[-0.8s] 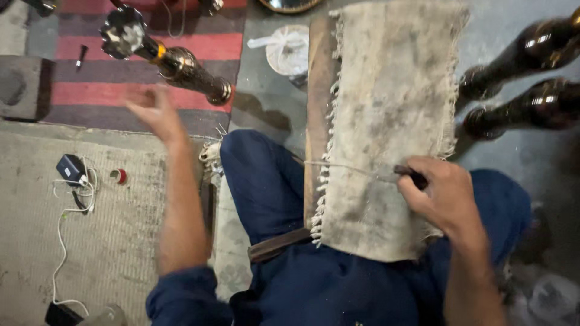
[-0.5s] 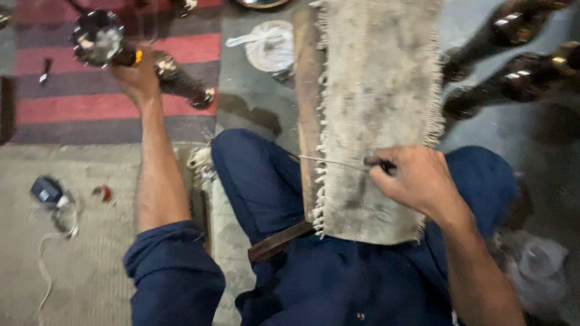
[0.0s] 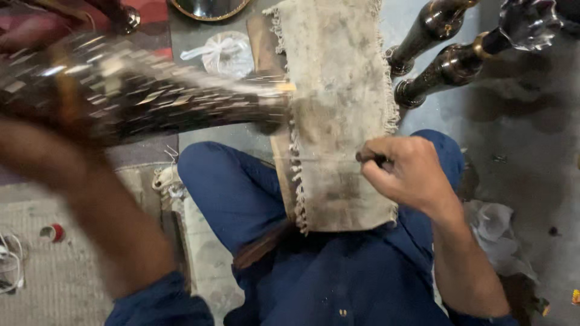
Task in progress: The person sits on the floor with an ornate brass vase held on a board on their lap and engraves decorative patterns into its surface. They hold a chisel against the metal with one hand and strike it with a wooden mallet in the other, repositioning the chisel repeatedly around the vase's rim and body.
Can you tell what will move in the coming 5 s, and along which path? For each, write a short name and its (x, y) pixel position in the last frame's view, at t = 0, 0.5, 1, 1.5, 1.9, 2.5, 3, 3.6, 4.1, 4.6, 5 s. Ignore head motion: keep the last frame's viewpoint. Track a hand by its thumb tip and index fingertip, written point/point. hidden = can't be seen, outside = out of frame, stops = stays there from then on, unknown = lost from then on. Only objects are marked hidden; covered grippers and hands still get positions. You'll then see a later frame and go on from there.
ornate black engraved brass vase: (104, 91) (315, 72) (343, 76) (337, 78) (318, 95) (319, 85) (322, 82) stops
wooden stick mallet: (265, 245) (265, 245) (265, 245) (265, 245) (265, 245) hidden hidden (269, 241) (219, 183) (263, 118) (276, 95)
small metal chisel with red band: (372, 158) (382, 164) hidden hidden hidden hidden (428, 155) (355, 105) (345, 102) stops
left hand: (55, 67)/(36, 52) outside outside (317, 19)/outside (274, 43)/(252, 11) (323, 200)/(310, 166) (315, 204)/(343, 175) (266, 251)/(258, 238) (253, 216)/(233, 181) (256, 145)/(255, 94) (257, 126)/(271, 63)
right hand: (370, 163)/(364, 156) (373, 173)/(364, 160) (384, 162)/(380, 148) (361, 173)/(378, 165) (365, 182)/(372, 169) (367, 170)/(371, 158) (430, 154)/(426, 147) (350, 118)/(351, 93) (343, 119)/(338, 85) (342, 120)/(343, 84) (347, 119)/(350, 85)

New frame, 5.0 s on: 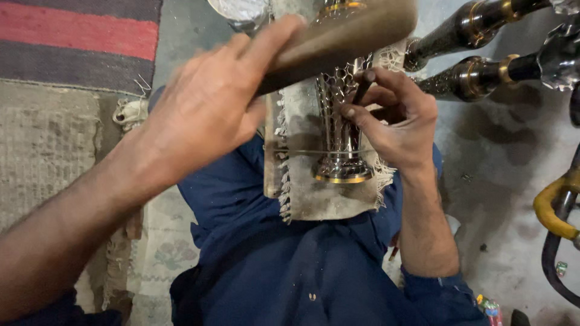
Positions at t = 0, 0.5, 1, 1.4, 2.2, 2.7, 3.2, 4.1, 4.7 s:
ornate black engraved brass vase: (343, 56) (343, 56) (343, 56) (343, 56) (343, 56) (343, 56) (341, 58) (329, 74) (329, 74)
wooden stick mallet: (295, 62) (288, 53) (266, 55) (278, 42) (262, 56) (223, 86) (246, 119) (237, 120) (242, 89)
small metal chisel with red band: (361, 91) (359, 93) (358, 95) (357, 93) (353, 95) (399, 113) (415, 97) (355, 106) (350, 104)
left hand: (258, 90)/(300, 18) (242, 82)/(289, 24) (253, 67)/(293, 12) (246, 68)/(290, 3) (246, 69)/outside (222, 117)/(221, 71) (351, 190)/(365, 178) (240, 136)/(231, 104) (221, 111)/(226, 62)
right hand: (355, 109)/(372, 72) (350, 107)/(363, 74) (349, 110)/(361, 81) (350, 113)/(358, 77) (344, 110)/(357, 76) (400, 91)/(401, 79) (415, 94)/(415, 82) (345, 113)/(358, 98) (340, 108)/(361, 100)

